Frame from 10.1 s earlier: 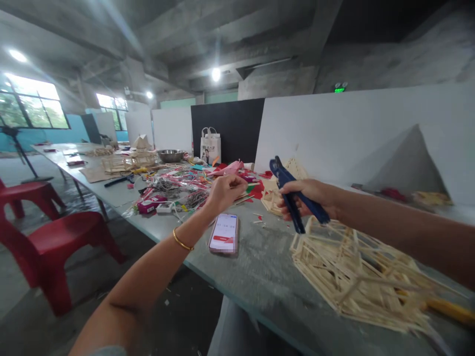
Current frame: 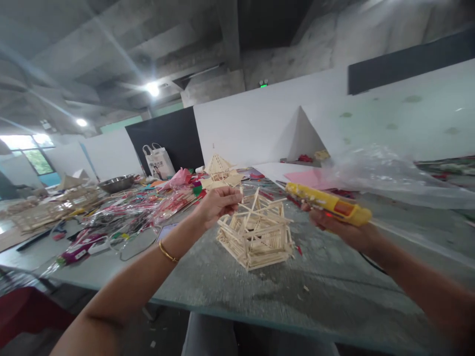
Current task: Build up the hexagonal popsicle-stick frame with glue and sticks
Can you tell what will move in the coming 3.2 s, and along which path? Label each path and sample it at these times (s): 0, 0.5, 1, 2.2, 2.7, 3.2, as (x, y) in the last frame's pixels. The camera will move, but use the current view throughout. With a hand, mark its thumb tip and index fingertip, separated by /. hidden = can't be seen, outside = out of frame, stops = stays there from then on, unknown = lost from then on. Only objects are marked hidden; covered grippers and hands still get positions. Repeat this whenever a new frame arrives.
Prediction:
yellow hot glue gun: (328, 204) hidden hidden (319, 224) (319, 226) hidden
short wooden stick piece: (242, 194) (264, 195) (266, 195) (258, 190) (252, 188) (256, 191)
left hand: (245, 196)/(240, 200) (272, 202)/(261, 204) (275, 202)/(265, 205) (264, 191)/(255, 196) (256, 189)/(248, 194) (262, 193)/(252, 198)

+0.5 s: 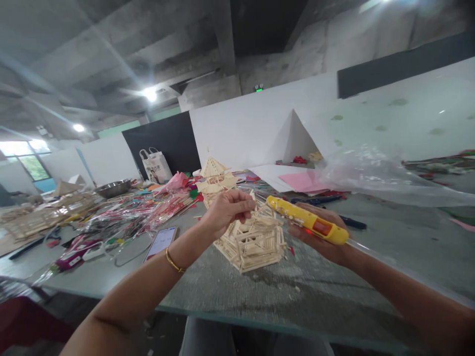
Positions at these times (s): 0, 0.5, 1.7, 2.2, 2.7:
short wooden stick piece: (253, 197) (255, 197) (248, 192) (242, 190) (246, 193)
left hand: (261, 203)/(251, 205) (263, 203)/(255, 207) (253, 193)/(245, 198) (246, 191)/(239, 196) (251, 195)/(243, 200)

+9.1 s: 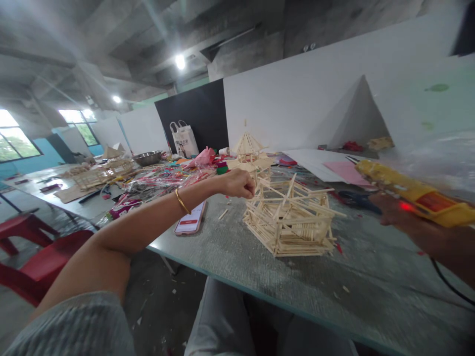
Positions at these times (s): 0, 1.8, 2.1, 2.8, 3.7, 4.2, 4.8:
short wooden stick piece: hidden hidden hidden (282, 172) (331, 186) stops
left hand: (248, 197)/(250, 200) (224, 192)/(226, 193) (221, 191)/(222, 192) (287, 175)/(280, 179) (338, 196)/(324, 196) (343, 191)/(323, 193) (341, 187)/(323, 192)

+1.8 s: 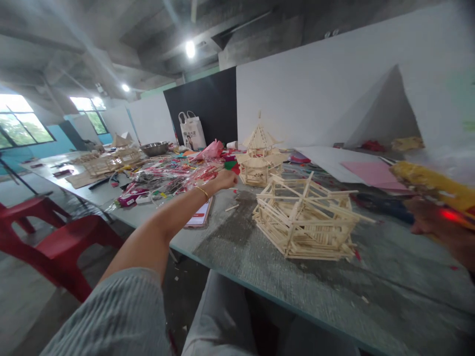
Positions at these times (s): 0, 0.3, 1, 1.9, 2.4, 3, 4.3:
yellow hot glue gun: hidden hidden hidden outside outside (474, 252) (458, 256)
short wooden stick piece: hidden hidden (305, 169) (366, 188) (365, 184) (364, 186) (351, 172)
left hand: (232, 187)/(235, 189) (230, 186)/(230, 187) (311, 172)/(302, 176) (375, 201)/(356, 199) (384, 195)/(355, 195) (383, 190)/(355, 195) (361, 172)/(341, 182)

